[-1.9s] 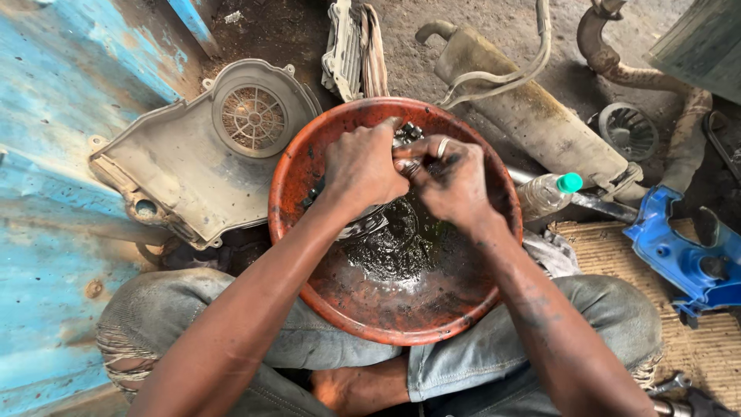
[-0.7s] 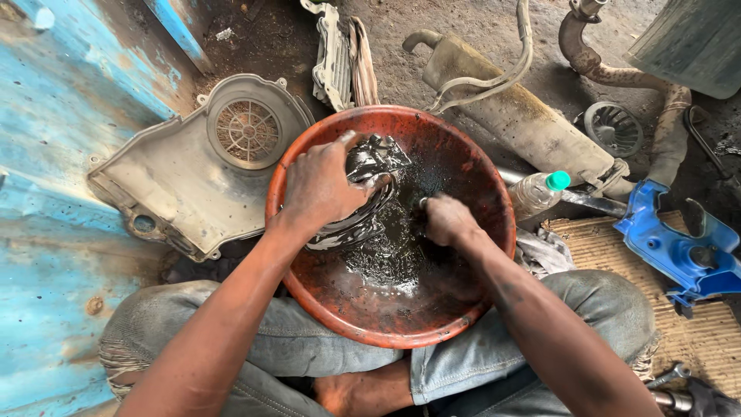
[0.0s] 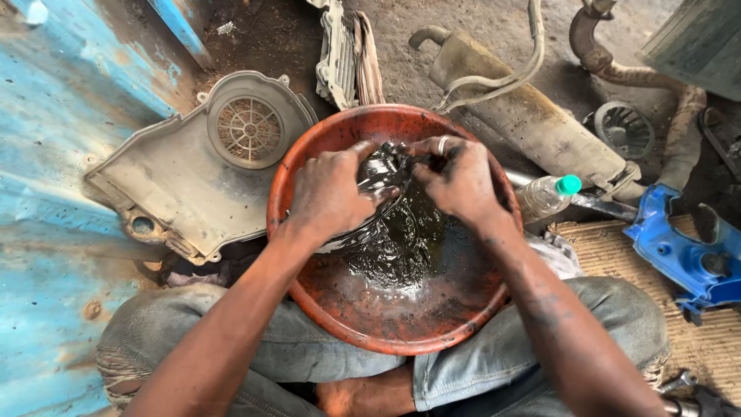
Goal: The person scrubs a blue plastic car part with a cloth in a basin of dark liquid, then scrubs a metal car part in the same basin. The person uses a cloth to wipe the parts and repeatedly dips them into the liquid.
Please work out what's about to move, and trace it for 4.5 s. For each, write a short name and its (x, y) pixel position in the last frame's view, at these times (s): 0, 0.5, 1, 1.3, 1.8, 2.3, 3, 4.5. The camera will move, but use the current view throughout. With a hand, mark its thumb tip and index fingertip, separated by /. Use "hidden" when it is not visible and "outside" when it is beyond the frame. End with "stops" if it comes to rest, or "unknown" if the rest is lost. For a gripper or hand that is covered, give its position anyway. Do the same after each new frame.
black oily cover with oval opening: (373, 191) (377, 188) (376, 188) (377, 190) (379, 187) (379, 183) (379, 192) (382, 206)
small dark scrubbing cloth: (421, 164) (419, 166) (427, 164) (423, 163) (432, 158) (425, 179) (446, 155) (411, 178)
left hand: (393, 191)/(373, 146) (399, 201)/(379, 160) (388, 199)/(376, 153) (391, 200)/(378, 154) (385, 196)/(374, 158) (372, 202)/(364, 173) (374, 200)/(373, 171) (395, 222)/(402, 159)
right hand: (417, 173)/(410, 155) (419, 167)/(423, 156) (423, 170)/(436, 138) (413, 166)/(429, 144) (412, 164)/(430, 150) (413, 166)/(427, 169) (432, 153)/(443, 147) (404, 177)/(401, 154)

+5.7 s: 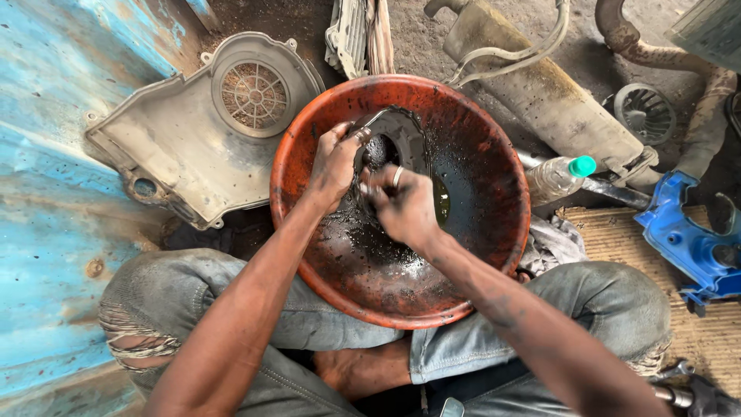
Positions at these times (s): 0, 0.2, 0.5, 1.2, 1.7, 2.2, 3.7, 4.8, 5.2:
black oily cover with oval opening: (388, 156) (379, 159) (382, 162) (378, 149) (372, 152) (366, 149) (391, 151) (371, 175) (379, 187)
small dark scrubbing cloth: (377, 191) (393, 217) (381, 215) (438, 183) (428, 207) (392, 201) (409, 198) (427, 199) (425, 184)
left hand: (363, 131)/(371, 133) (349, 133)/(358, 136) (352, 132)/(365, 132) (344, 127)/(351, 123) (348, 131)/(352, 125) (348, 136)/(352, 128) (387, 145)/(388, 120) (348, 127)/(360, 127) (379, 154)/(362, 146)
right hand: (373, 193)/(371, 191) (408, 228)/(393, 225) (389, 224)/(385, 218) (450, 201)/(441, 183) (432, 224)/(422, 215) (414, 210)/(391, 197) (416, 198)/(415, 189) (435, 216)/(433, 190) (431, 200)/(419, 191)

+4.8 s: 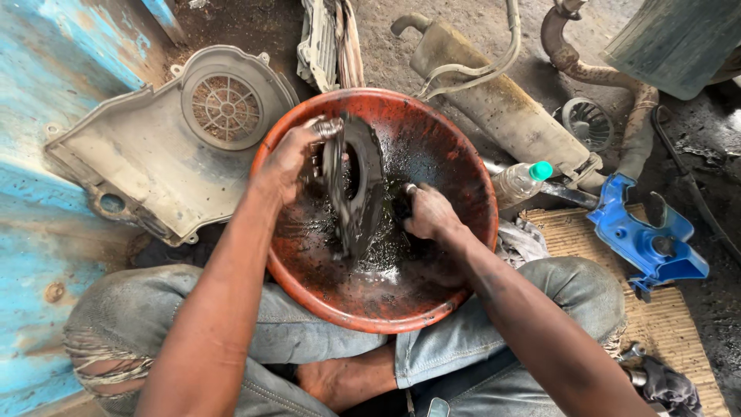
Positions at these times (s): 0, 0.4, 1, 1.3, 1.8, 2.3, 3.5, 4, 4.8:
black oily cover with oval opening: (352, 180) (360, 191) (363, 193) stops
small dark scrubbing cloth: (404, 203) (402, 188) (389, 208) (383, 217) (382, 226) (393, 219) stops
left hand: (328, 134)/(339, 134) (359, 159)/(341, 153) (369, 165)/(349, 141) (375, 158)/(355, 142) (375, 166)/(359, 144) (376, 165)/(361, 140) (378, 167)/(358, 137) (382, 163)/(363, 144) (380, 165)/(367, 144)
right hand: (413, 219)/(410, 194) (409, 203)/(397, 195) (404, 223)/(395, 215) (401, 229)/(381, 218) (402, 243)/(384, 228) (412, 229)/(394, 215) (407, 227)/(387, 211) (406, 240)/(384, 215) (401, 237)/(377, 211)

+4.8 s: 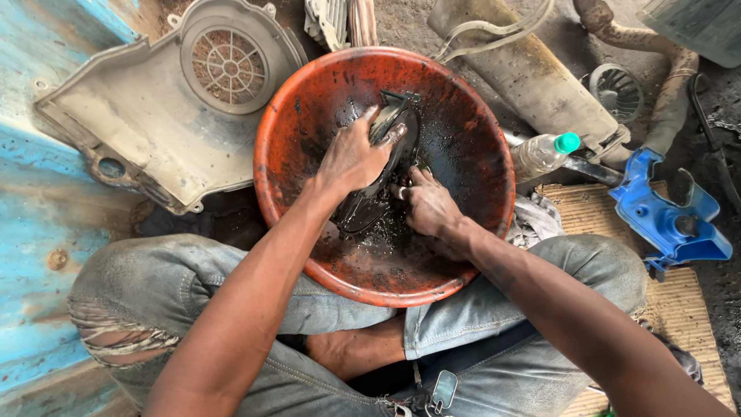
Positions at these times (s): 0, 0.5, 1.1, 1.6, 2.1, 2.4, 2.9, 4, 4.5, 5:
black oily cover with oval opening: (380, 166) (377, 168) (378, 170) (380, 169) (380, 166) (381, 167) (358, 165) (426, 147) (427, 148) (379, 130)
small dark scrubbing cloth: (399, 189) (401, 188) (411, 183) (413, 172) (408, 173) (418, 168) (431, 166) hidden hidden (382, 186)
left hand: (395, 134)/(380, 111) (395, 136)/(383, 114) (390, 138)/(382, 116) (387, 140)/(374, 109) (387, 135)/(379, 115) (392, 128)/(383, 118) (361, 100)/(368, 125) (436, 181)/(376, 106) (468, 199)/(411, 129) (375, 166)/(373, 149)
right hand: (410, 212)/(387, 185) (417, 208)/(402, 190) (429, 188)/(414, 169) (423, 184)/(410, 167) (423, 194)/(404, 169) (432, 190)/(416, 172) (440, 180)/(439, 166) (394, 189)/(389, 169) (409, 199)/(404, 187) (384, 184)/(387, 179)

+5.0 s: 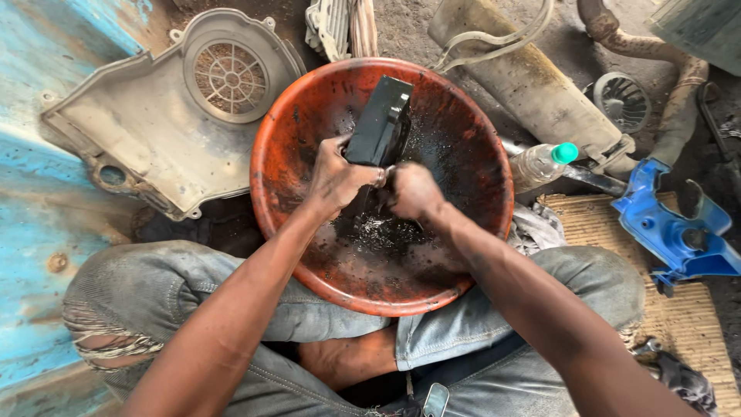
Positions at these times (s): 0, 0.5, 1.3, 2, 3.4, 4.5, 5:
black oily cover with oval opening: (380, 137) (382, 132) (364, 138) (366, 145) (365, 148) (365, 152) (371, 162)
small dark scrubbing cloth: (387, 192) (390, 185) (386, 195) (388, 194) (371, 205) (422, 184) (405, 192)
left hand: (375, 173)/(374, 155) (374, 178)/(375, 161) (349, 153)/(352, 149) (346, 153)/(349, 154) (345, 153)/(351, 156) (352, 146)/(339, 122) (349, 144)/(342, 116)
right hand: (388, 190)/(392, 185) (385, 185)/(391, 186) (388, 203)/(382, 196) (397, 200)/(391, 191) (381, 212)/(372, 211) (429, 195)/(420, 183) (413, 204)/(398, 188)

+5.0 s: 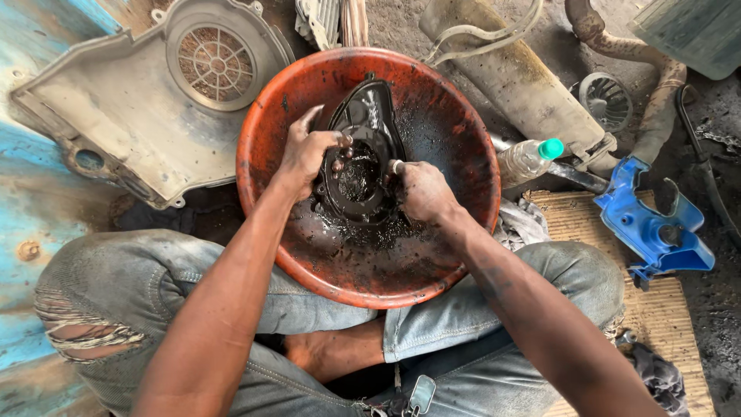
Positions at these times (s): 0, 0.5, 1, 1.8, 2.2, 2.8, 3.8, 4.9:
black oily cover with oval opening: (361, 154) (362, 145) (364, 143) (349, 148) (352, 143) (364, 164) (360, 173) (366, 183)
small dark scrubbing cloth: (394, 185) (393, 189) (384, 198) (420, 157) (402, 173) (384, 193) (386, 167) (380, 149)
left hand: (340, 135)/(331, 107) (344, 137)/(347, 105) (349, 136)/(350, 107) (342, 114)/(344, 109) (336, 103)/(347, 113) (349, 115)/(364, 123) (345, 121)/(356, 132) (344, 130)/(360, 139)
right hand: (402, 198)/(387, 182) (409, 201)/(391, 199) (388, 205)/(387, 197) (425, 162)/(417, 154) (398, 191)/(395, 180) (389, 201)/(380, 182) (387, 171)/(378, 164) (383, 149)/(373, 133)

